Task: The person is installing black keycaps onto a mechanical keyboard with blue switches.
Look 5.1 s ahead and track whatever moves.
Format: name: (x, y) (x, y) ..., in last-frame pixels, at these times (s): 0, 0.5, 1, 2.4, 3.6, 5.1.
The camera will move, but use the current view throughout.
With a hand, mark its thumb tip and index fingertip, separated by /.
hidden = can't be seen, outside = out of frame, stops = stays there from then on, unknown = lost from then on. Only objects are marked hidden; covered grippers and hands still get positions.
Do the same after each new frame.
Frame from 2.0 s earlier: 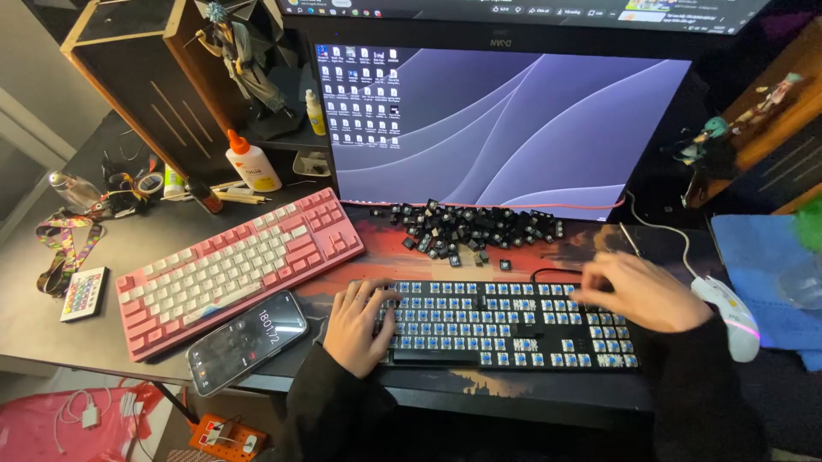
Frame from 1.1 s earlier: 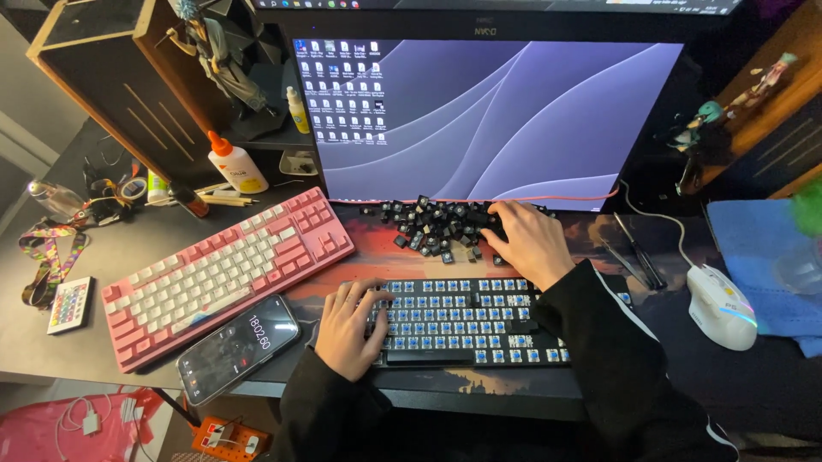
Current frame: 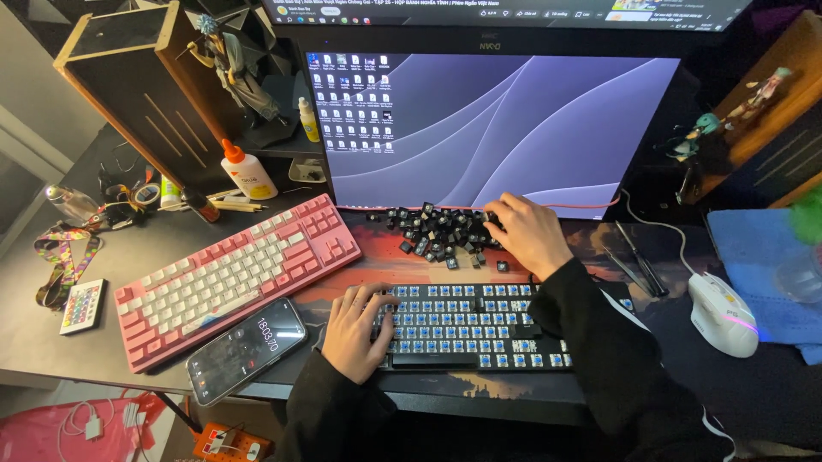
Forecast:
small black keycap: (489, 218) (507, 274) (574, 341) (567, 347) hidden hidden
small black keycap: hidden hidden hidden hidden (481, 260) (477, 340)
right hand: (488, 222)/(490, 210) (513, 282)/(501, 267) (581, 350)/(575, 334) (535, 297)/(541, 309) (478, 272)/(482, 260) (483, 348)/(478, 339)

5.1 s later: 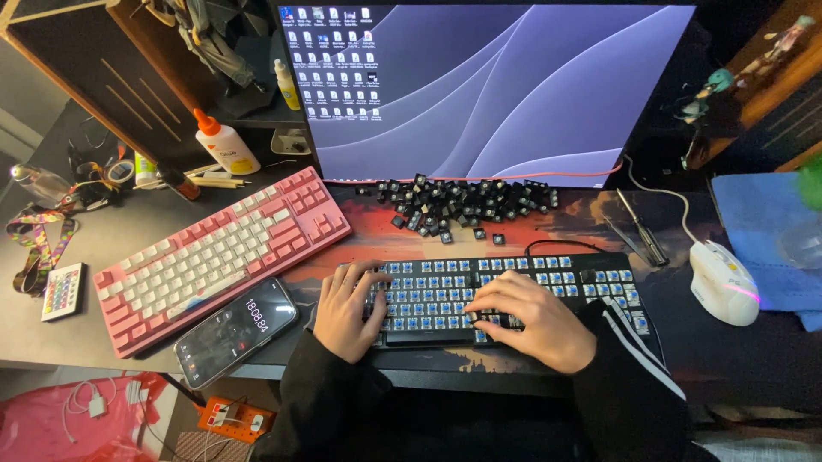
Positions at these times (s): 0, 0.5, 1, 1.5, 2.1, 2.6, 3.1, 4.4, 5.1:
small black keycap: (471, 317) (467, 321) (468, 321) (483, 304) (505, 320) (489, 320) (475, 321) (453, 318) (452, 319)
right hand: (477, 325)/(472, 315) (471, 331)/(464, 315) (470, 331)/(465, 317) (482, 315)/(477, 296) (508, 337)/(500, 307) (500, 337)/(486, 307) (484, 335)/(470, 305) (458, 340)/(447, 321) (466, 338)/(450, 319)

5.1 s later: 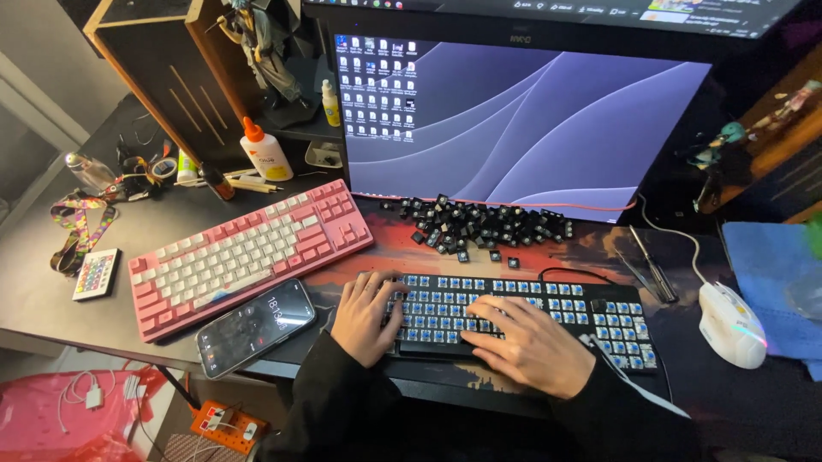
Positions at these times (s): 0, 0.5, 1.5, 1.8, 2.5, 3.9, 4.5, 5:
small black keycap: hidden hidden (485, 213) (495, 218) (515, 197) (595, 317) (585, 314) (587, 315)
right hand: (477, 353)/(463, 333) (497, 207)/(518, 214) (485, 225)/(481, 213) (496, 229)/(487, 219) (512, 208)/(506, 195) (595, 328)/(589, 318) (587, 325)/(586, 318) (587, 321)/(587, 318)

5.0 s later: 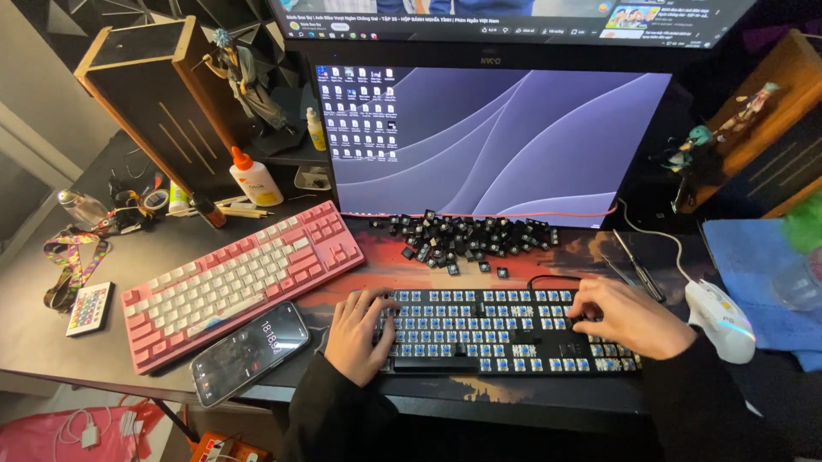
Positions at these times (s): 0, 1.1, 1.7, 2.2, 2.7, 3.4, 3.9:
long black keycap: hidden hidden (525, 236) (521, 233) (541, 201) (560, 305) (552, 327)
right hand: (574, 327)/(575, 324) (542, 226)/(531, 224) (512, 247)/(517, 224) (515, 238)/(514, 225) (552, 219)/(546, 197) (581, 320)/(566, 306) (567, 347)/(565, 332)

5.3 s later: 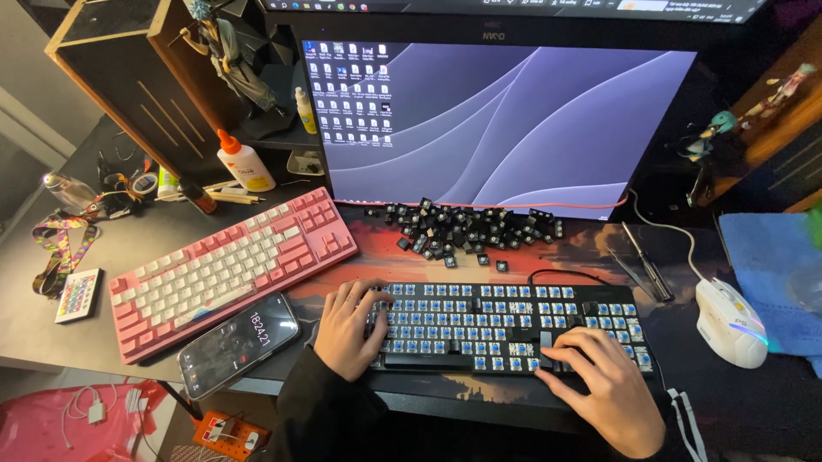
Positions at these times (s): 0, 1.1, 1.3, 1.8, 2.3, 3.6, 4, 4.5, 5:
long black keycap: (546, 349) (544, 345) (546, 348) (525, 346) stops
right hand: (541, 375)/(544, 351) (540, 370)/(547, 322) (537, 372)/(555, 331) (502, 358)/(544, 353) (502, 363)/(530, 344) (510, 382)/(519, 343) (510, 382)/(518, 345) (505, 387)/(517, 346) (506, 386)/(508, 345)

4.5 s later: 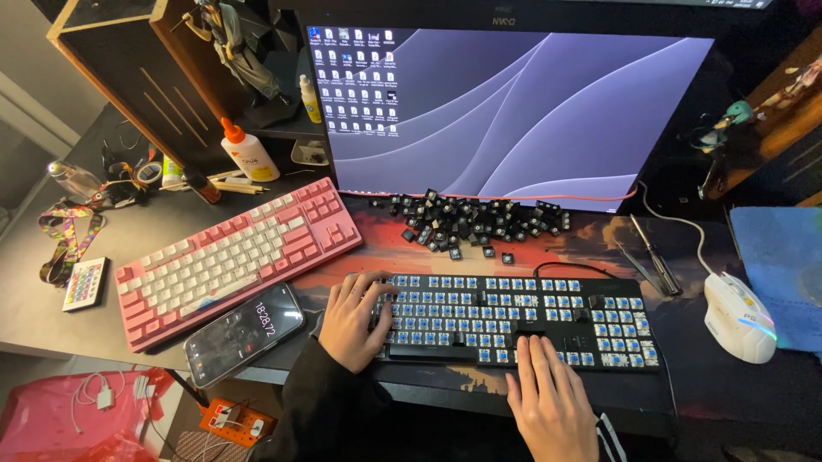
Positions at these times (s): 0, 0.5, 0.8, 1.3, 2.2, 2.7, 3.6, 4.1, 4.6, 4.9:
wide black keycap: hidden hidden hidden hidden hidden hidden (557, 209) (544, 214) (540, 214) (596, 235)
left hand: (389, 302)/(394, 295) (389, 303)/(394, 294) (389, 304)/(396, 293) (389, 302)/(395, 293) (389, 305)/(395, 295) (388, 305)/(394, 295) (384, 304)/(394, 300) outside/(550, 460) (507, 435)/(535, 419) (424, 348)/(439, 345)
right hand: (508, 380)/(521, 339) (509, 379)/(512, 338) (509, 378)/(512, 338) (510, 378)/(515, 339) (508, 371)/(513, 338) (506, 373)/(513, 337) (550, 211)/(568, 203) (541, 207)/(569, 177) (549, 213)/(540, 197) (624, 230)/(592, 224)

